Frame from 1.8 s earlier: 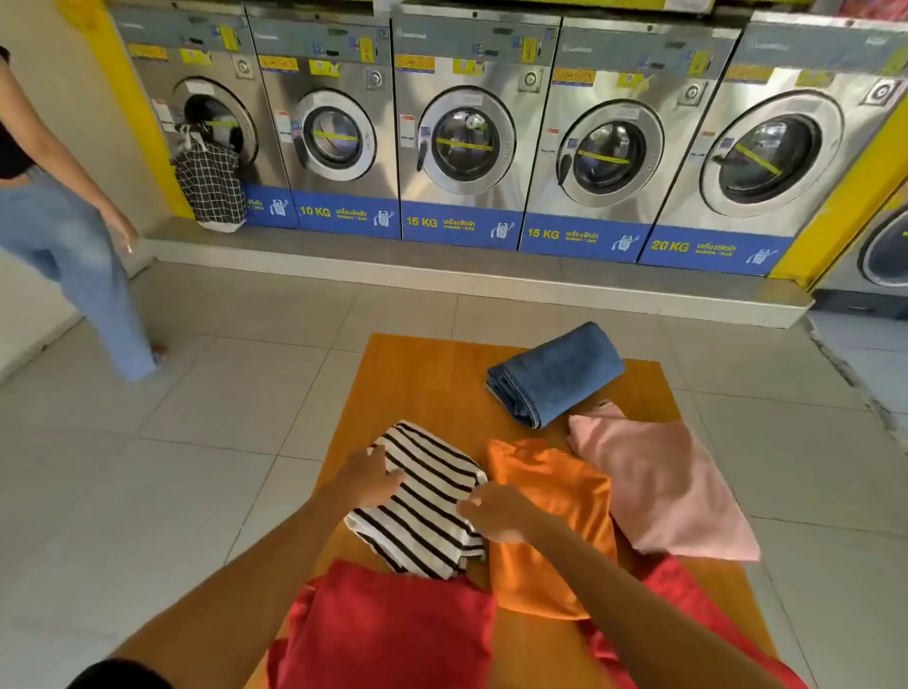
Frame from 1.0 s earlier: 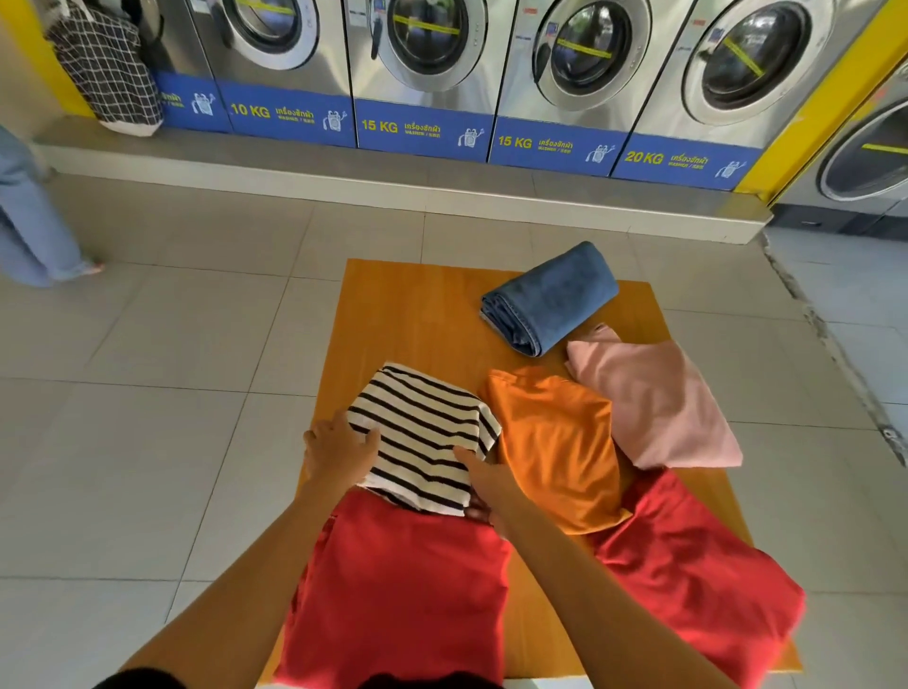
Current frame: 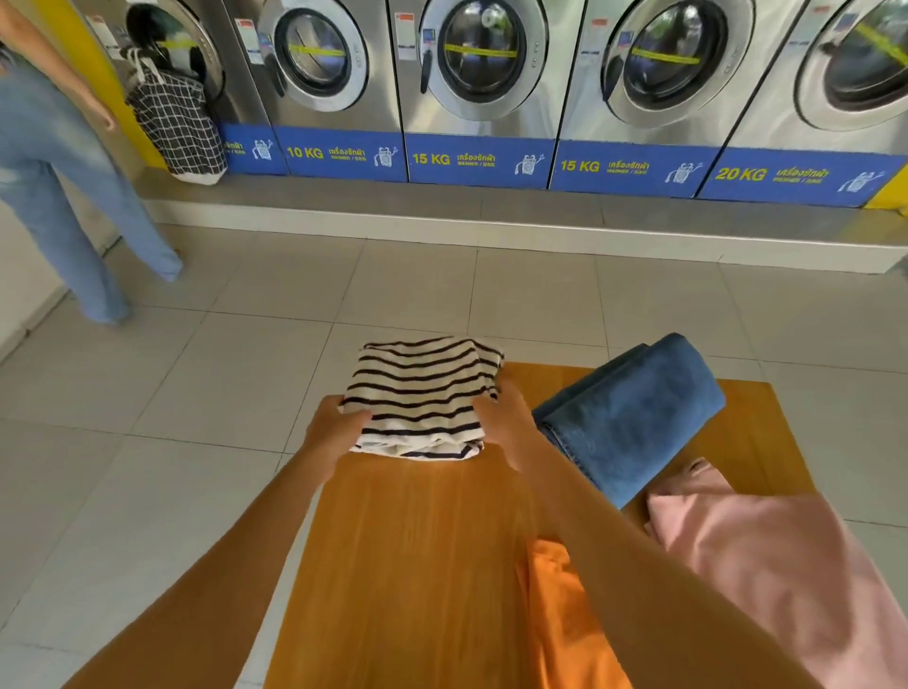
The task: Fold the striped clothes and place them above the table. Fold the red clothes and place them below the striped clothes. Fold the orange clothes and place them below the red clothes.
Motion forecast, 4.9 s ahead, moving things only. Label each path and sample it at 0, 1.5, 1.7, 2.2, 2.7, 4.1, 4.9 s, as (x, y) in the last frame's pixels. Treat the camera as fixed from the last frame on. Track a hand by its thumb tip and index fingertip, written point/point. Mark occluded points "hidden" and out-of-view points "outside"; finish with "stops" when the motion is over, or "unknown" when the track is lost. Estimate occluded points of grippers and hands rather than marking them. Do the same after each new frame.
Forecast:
red garment: hidden outside outside (386, 616) (398, 547) stops
orange garment: (567, 625) (567, 625) (567, 625) (567, 625) (567, 625) outside outside
left hand: (376, 411)/(356, 399) outside outside (307, 593)/(306, 579) (337, 519)/(325, 515) outside outside
right hand: (476, 397)/(483, 379) outside outside (437, 586)/(462, 569) (473, 556)/(479, 552) outside outside

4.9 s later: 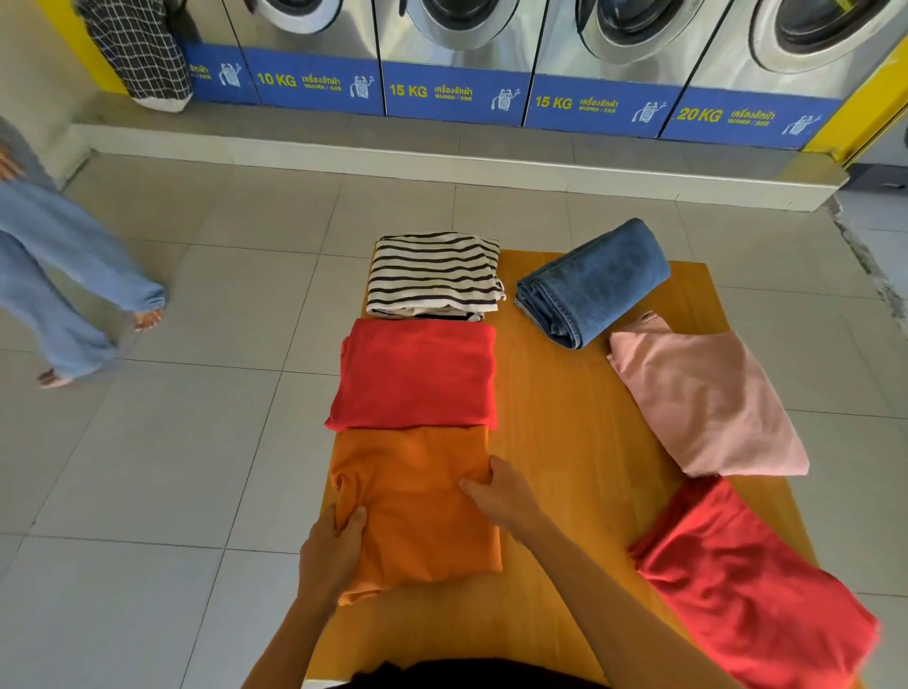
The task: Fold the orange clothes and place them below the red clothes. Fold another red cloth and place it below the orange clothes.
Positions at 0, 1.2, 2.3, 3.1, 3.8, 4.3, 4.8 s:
orange garment: (416, 506) (398, 485) stops
red garment: (752, 585) (752, 585) (726, 608) (496, 647) (400, 628) (399, 617) (397, 621)
left hand: (362, 498)/(344, 498) (415, 509)/(404, 490) (745, 549)/(696, 544) (449, 639)/(447, 638) (330, 617)/(306, 607) (319, 606)/(297, 589) (321, 604)/(289, 578)
right hand: (462, 476)/(470, 470) (548, 526)/(543, 518) (824, 623)/(816, 634) (556, 621)/(554, 585) (462, 586)/(478, 570) stops

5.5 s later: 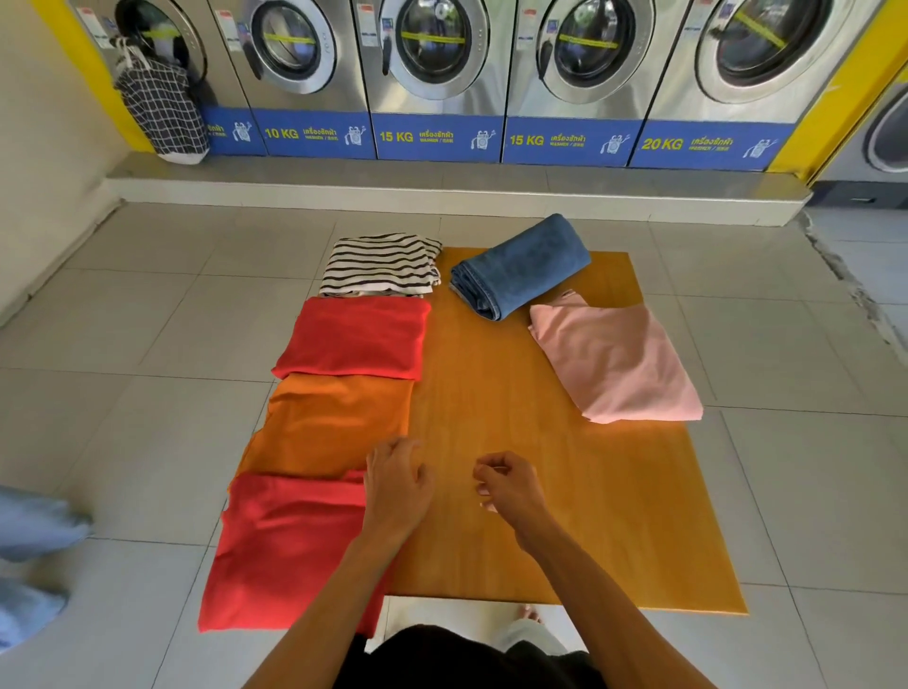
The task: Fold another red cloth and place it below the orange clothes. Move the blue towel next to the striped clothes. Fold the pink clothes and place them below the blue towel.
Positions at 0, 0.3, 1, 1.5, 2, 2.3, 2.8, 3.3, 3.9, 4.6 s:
folded blue denim cloth: (519, 267) (519, 267) (519, 267) (519, 267) (522, 265) (522, 256) (509, 245) stops
pink garment: (613, 359) (613, 359) (613, 359) (613, 359) (613, 359) (613, 359) (613, 359) (613, 359) (571, 409) (559, 431)
left hand: (424, 469)/(419, 446) (494, 436)/(494, 420) (517, 388)/(519, 378) (486, 337)/(486, 326) (512, 285)/(482, 288) (486, 271)/(472, 258) (457, 245)/(446, 239) (483, 307)/(470, 288) (495, 375)/(498, 363) (523, 398)/(517, 400)
right hand: (479, 466)/(476, 466) (545, 441)/(542, 438) (567, 379)/(563, 377) (546, 355)/(558, 327) (541, 359)/(555, 336) (541, 363)/(555, 336) (542, 360)/(556, 335) (541, 362)/(555, 336) (505, 430)/(494, 412) (625, 432)/(627, 449)

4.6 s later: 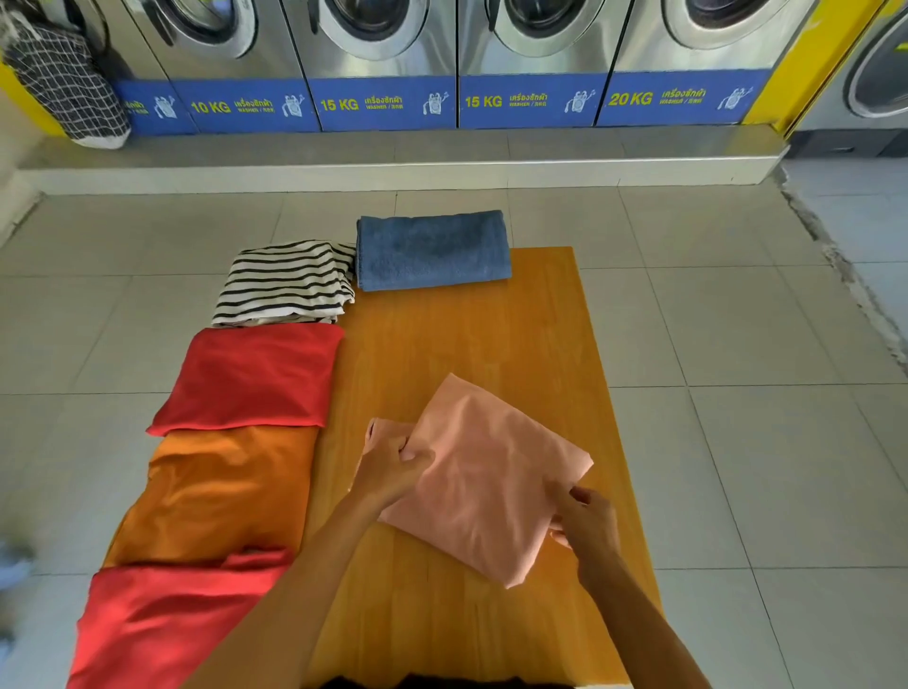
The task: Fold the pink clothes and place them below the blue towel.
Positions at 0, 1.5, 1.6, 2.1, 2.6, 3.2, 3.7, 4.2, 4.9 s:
pink garment: (480, 479) (473, 516) (473, 518) (475, 539) (499, 517) (489, 513) (487, 516) (483, 514) (470, 501)
left hand: (430, 453)/(422, 457) (456, 465)/(462, 432) (454, 458)/(457, 436) (516, 482)/(517, 474) (495, 511)/(509, 492) (515, 497)/(513, 488) (456, 526)/(456, 521) (391, 505)/(394, 498) (395, 472)/(405, 496)
right hand: (548, 482)/(554, 497) (528, 489)/(537, 437) (533, 489)/(539, 447) (494, 516)/(489, 459) (594, 521)/(585, 493) (539, 495)/(543, 471) (472, 446)/(491, 439) (530, 471)/(575, 441) (503, 475)/(511, 468)

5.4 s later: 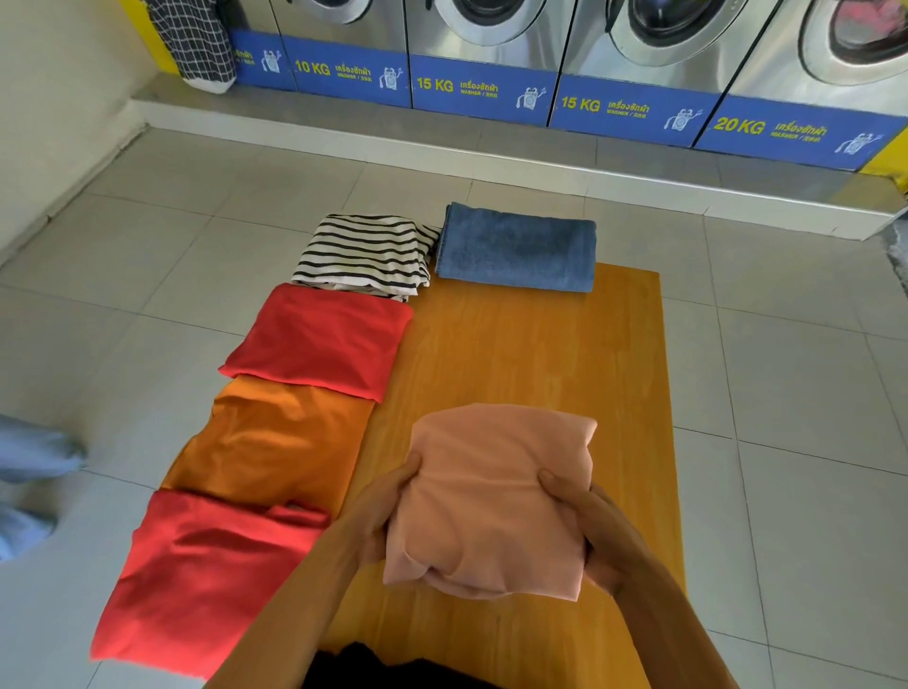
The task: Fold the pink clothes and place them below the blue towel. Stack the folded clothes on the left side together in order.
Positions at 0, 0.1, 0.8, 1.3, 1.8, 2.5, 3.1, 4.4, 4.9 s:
pink garment: (491, 500) (483, 497) (433, 554) (458, 479) (471, 334) (478, 338) (469, 331) (360, 244) (350, 283)
left hand: (426, 451)/(447, 474) (416, 450)/(436, 468) (357, 521)/(378, 538) (400, 427)/(402, 440) (413, 303)/(419, 312) (425, 320)/(421, 332) (439, 310)/(434, 316) (277, 250)/(279, 261) (279, 315)/(265, 326)
right hand: (539, 475)/(533, 464) (531, 470)/(524, 459) (485, 535)/(480, 529) (517, 467)/(512, 460) (522, 335)/(521, 340) (526, 345)/(529, 358) (505, 318)/(508, 325) (416, 249)/(410, 254) (389, 337)/(399, 351)

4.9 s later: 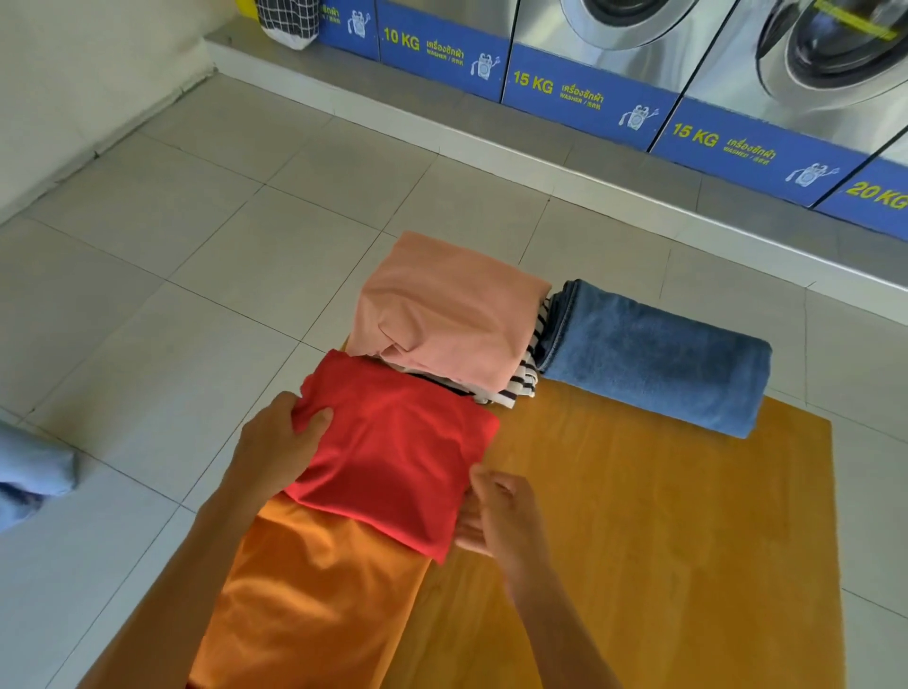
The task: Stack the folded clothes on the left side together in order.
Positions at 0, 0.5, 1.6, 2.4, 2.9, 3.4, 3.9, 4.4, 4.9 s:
red garment: (393, 452) (391, 453) (454, 304) (447, 298) stops
orange garment: (309, 597) (309, 597) (309, 597) (315, 621) (304, 639) (292, 643) (277, 641) (269, 621) (324, 505)
left hand: (326, 406)/(304, 408) (310, 397)/(308, 401) (387, 266)/(375, 276) (255, 562)/(227, 536) (237, 612)/(205, 576) (244, 598)/(220, 563) (235, 585)/(236, 560) (236, 569)/(241, 538) (278, 405)/(295, 408)
right hand: (470, 468)/(475, 478) (467, 468)/(457, 451) (530, 308)/(520, 317) (378, 668)/outside outside (360, 682)/outside (335, 658)/(383, 646) (349, 648)/(344, 660) (421, 496)/(416, 487)

